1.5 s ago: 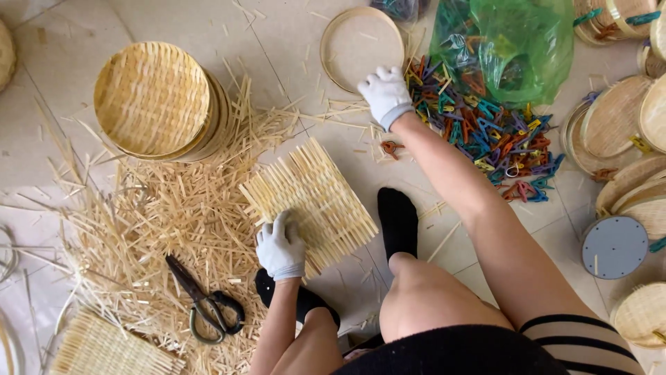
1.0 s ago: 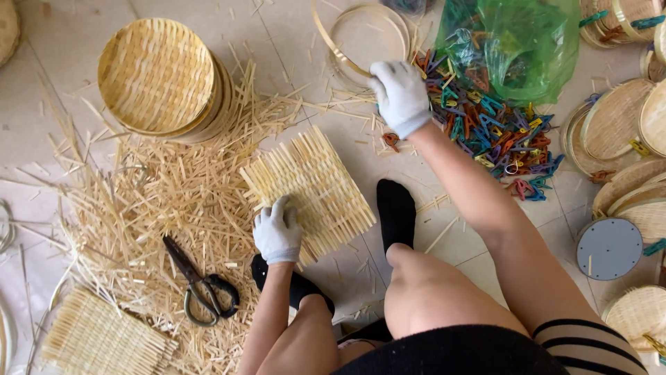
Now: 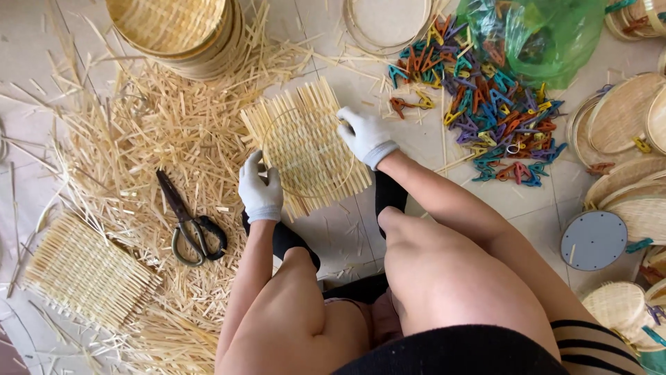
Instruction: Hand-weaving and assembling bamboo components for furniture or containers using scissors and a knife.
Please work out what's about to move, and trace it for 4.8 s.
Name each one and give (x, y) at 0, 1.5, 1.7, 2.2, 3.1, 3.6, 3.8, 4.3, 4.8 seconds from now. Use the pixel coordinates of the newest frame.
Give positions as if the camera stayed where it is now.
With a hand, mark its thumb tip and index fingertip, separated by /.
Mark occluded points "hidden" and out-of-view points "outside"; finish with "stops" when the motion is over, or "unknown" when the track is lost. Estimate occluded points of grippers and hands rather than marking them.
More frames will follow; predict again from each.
thin bamboo hoop: (307, 154) (320, 172) (320, 175) (319, 174) (324, 175) (325, 181) (319, 179) (328, 180) (329, 184)
woven bamboo mat: (306, 149) (318, 171) (318, 172) (317, 172) (324, 179) (326, 186) (320, 183) (328, 184) (329, 188)
left hand: (272, 168)/(259, 152) (288, 188)/(273, 164) (289, 191)/(276, 169) (286, 190)/(277, 171) (305, 142)/(310, 133) (308, 144)/(305, 144) (306, 140)/(304, 140) (290, 169)/(288, 160) (295, 170)/(292, 158)
right hand: (341, 126)/(339, 115) (351, 151)/(348, 140) (353, 157)/(351, 146) (355, 155)/(352, 146) (327, 137)/(326, 125) (314, 134)/(322, 139) (311, 131)/(320, 140) (298, 145)/(298, 139) (297, 147)/(302, 140)

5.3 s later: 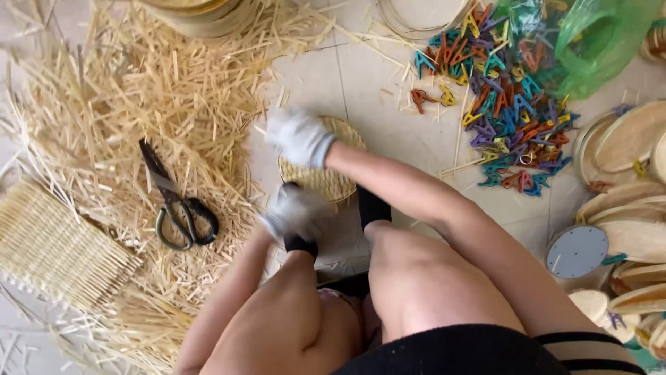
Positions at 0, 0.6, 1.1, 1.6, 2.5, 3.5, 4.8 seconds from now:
thin bamboo hoop: (322, 159) (326, 160) (326, 172) (328, 165) (327, 165) (322, 142) (321, 157)
woven bamboo mat: (322, 165) (322, 166) (324, 169) (325, 165) (325, 167) (322, 142) (318, 151)
left hand: (318, 200)/(320, 202) (313, 191)/(314, 198) (307, 143)/(298, 143) (292, 148)/(290, 136) (295, 155)/(294, 138) (278, 145)/(274, 140) (291, 164)/(291, 143)
right hand: (272, 143)/(271, 135) (286, 121)/(304, 133) (363, 153)/(372, 144) (321, 126)/(314, 123) (312, 120)/(316, 121) (367, 124)/(370, 112) (341, 144)/(321, 127)

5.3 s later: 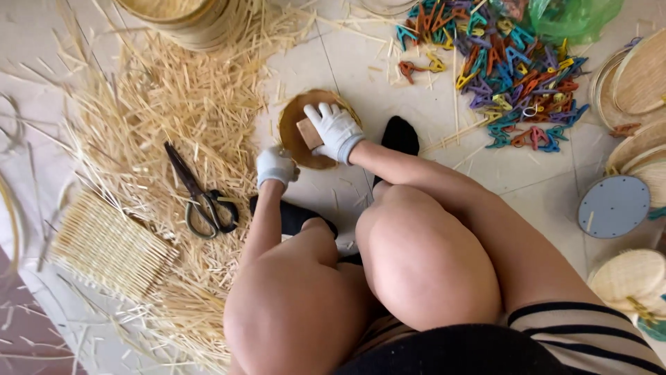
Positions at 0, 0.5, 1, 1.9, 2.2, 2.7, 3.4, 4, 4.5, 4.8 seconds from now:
thin bamboo hoop: (318, 129) (323, 124) (341, 106) (317, 78) (333, 110) (303, 115) (306, 143) (314, 132) stops
woven bamboo mat: (318, 129) (323, 124) (341, 105) (316, 77) (332, 108) (303, 114) (305, 140) (312, 125) (316, 129) (314, 130)
round wooden mold with block handle: (315, 130) (319, 126) (339, 108) (314, 82) (329, 111) (301, 115) (295, 130) (299, 130) (304, 128) (301, 124)
large black scissors: (201, 195) (201, 195) (201, 195) (201, 195) (201, 195) (200, 204) (273, 198) (287, 195) (288, 196) (286, 191)
left hand: (289, 152)/(290, 159) (311, 160)/(313, 170) (192, 298)/(191, 314) (251, 271)/(226, 268) (241, 240)/(220, 236) (225, 218)/(210, 223) (274, 209)/(271, 197) (286, 200)/(285, 205) (289, 205)/(287, 202) (292, 201)/(287, 193)
right hand: (314, 155)/(308, 108) (308, 148)/(310, 104) (320, 131)/(320, 85) (300, 114)/(300, 57) (305, 124)/(305, 78) (343, 116)/(339, 115) (324, 135)/(308, 118) (329, 137)/(314, 89) (333, 136)/(317, 95) (327, 140)/(312, 101)

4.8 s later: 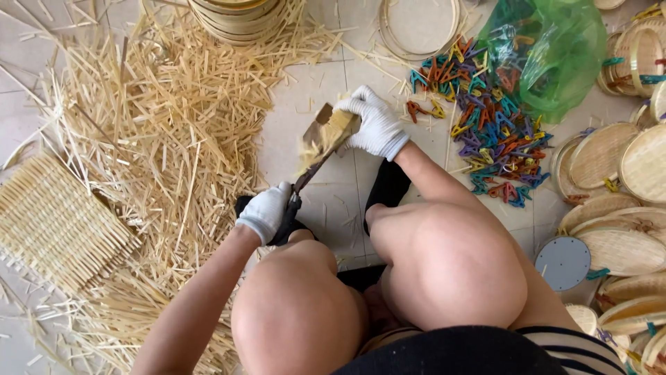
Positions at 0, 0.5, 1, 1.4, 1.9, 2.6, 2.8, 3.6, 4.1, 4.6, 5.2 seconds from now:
thin bamboo hoop: (333, 140) (336, 139) (332, 144) (333, 146) (331, 144) (333, 134) (330, 143) (337, 126) (339, 135) (337, 134) (337, 141)
woven bamboo mat: (331, 135) (333, 133) (328, 139) (328, 141) (330, 139) (330, 127) (325, 140) (334, 119) (335, 133) (334, 134) (336, 141)
round wooden mold with block handle: (319, 127) (323, 129) (317, 141) (318, 131) (318, 133) (313, 130) (312, 137) (325, 115) (325, 123) (329, 118) (329, 125)
left hand: (291, 202)/(287, 193) (297, 195)/(292, 185) (290, 200)/(287, 186) (284, 211)/(282, 198) (283, 214)/(279, 196) (279, 196)/(280, 212) (286, 215)/(280, 201) (279, 197)/(275, 204) (284, 202)/(281, 203) (280, 204)/(280, 197) (286, 213)/(277, 210)
right hand: (341, 147)/(336, 107) (335, 150)/(330, 103) (336, 156)/(334, 114) (334, 157)/(332, 116) (336, 152)/(331, 110) (331, 153)/(338, 85) (332, 156)/(329, 107) (334, 145)/(343, 80) (337, 147)/(338, 96) (336, 151)/(346, 99) (342, 149)/(347, 119)

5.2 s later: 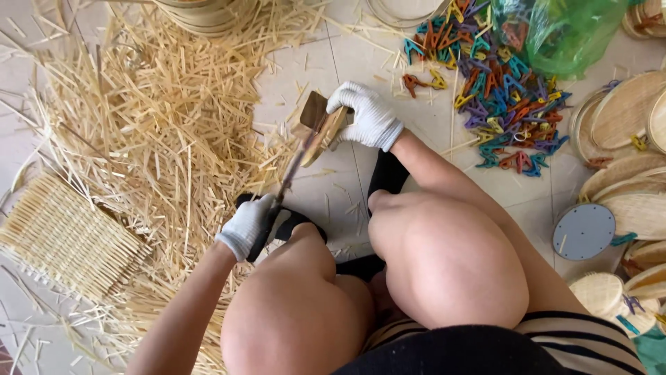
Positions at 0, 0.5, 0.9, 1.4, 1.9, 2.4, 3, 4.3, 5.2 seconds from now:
thin bamboo hoop: (325, 134) (320, 135) (324, 141) (321, 144) (319, 138) (319, 136) (360, 99) (309, 159) (313, 160)
woven bamboo mat: (324, 134) (319, 135) (324, 140) (320, 144) (319, 138) (319, 136) (360, 101) (309, 159) (323, 172)
round wooden mold with block handle: (314, 118) (312, 119) (314, 122) (313, 127) (308, 124) (307, 122) (363, 89) (310, 162) (287, 134)
large black scissors: (282, 191) (282, 186) (289, 189) (281, 187) (281, 188) (288, 184) (251, 194) (217, 153) (217, 153)
left hand: (281, 212)/(272, 208) (278, 196)/(278, 207) (279, 207)/(276, 199) (279, 211)/(269, 207) (273, 210)/(272, 206) (276, 200)/(279, 211) (240, 207)/(234, 213) (274, 130)/(284, 136) (284, 155)/(275, 127)
right hand: (331, 141)/(332, 110) (325, 148)/(328, 108) (328, 150)/(332, 116) (325, 155)/(331, 118) (316, 157)/(325, 117) (318, 156)/(323, 106) (390, 97)/(411, 59) (320, 119)/(318, 127) (325, 122)/(320, 120)

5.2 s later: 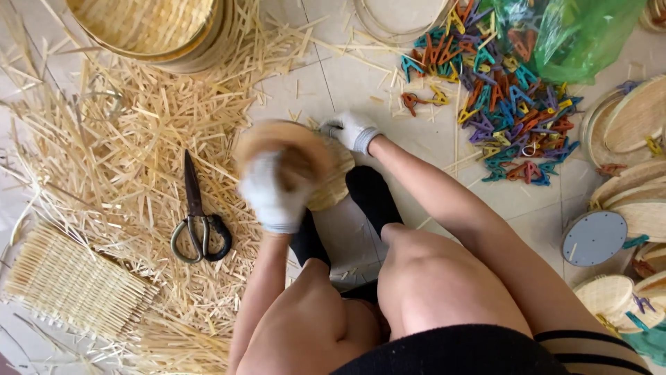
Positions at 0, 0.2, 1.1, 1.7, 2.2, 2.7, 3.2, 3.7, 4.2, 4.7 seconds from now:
thin bamboo hoop: (317, 170) (316, 169) (312, 166) (303, 138) (315, 170) (312, 169) (316, 167) (310, 166) (307, 154) (223, 74)
woven bamboo mat: (329, 181) (316, 169) (312, 168) (303, 138) (315, 171) (312, 169) (316, 169) (310, 166) (307, 156) (223, 74)
round wooden mold with block handle: (283, 159) (165, 171) (140, 186) stops
left hand: (284, 175)/(270, 152) (196, 171)/(133, 168) (269, 167)/(265, 164) (268, 157)/(259, 146) (278, 159)/(276, 154) (270, 151)/(267, 145) (283, 150)/(279, 147) (270, 156)/(267, 151) (272, 157)/(264, 149) (180, 118)/(175, 121)
right hand: (327, 130)/(323, 128) (329, 130)/(328, 129) (293, 130)/(295, 129) (341, 142)/(345, 126) (296, 134)/(299, 134) (332, 136)/(339, 131) (297, 127)/(298, 125) (306, 127)/(307, 122) (297, 112)/(300, 110) (332, 135)/(336, 124)

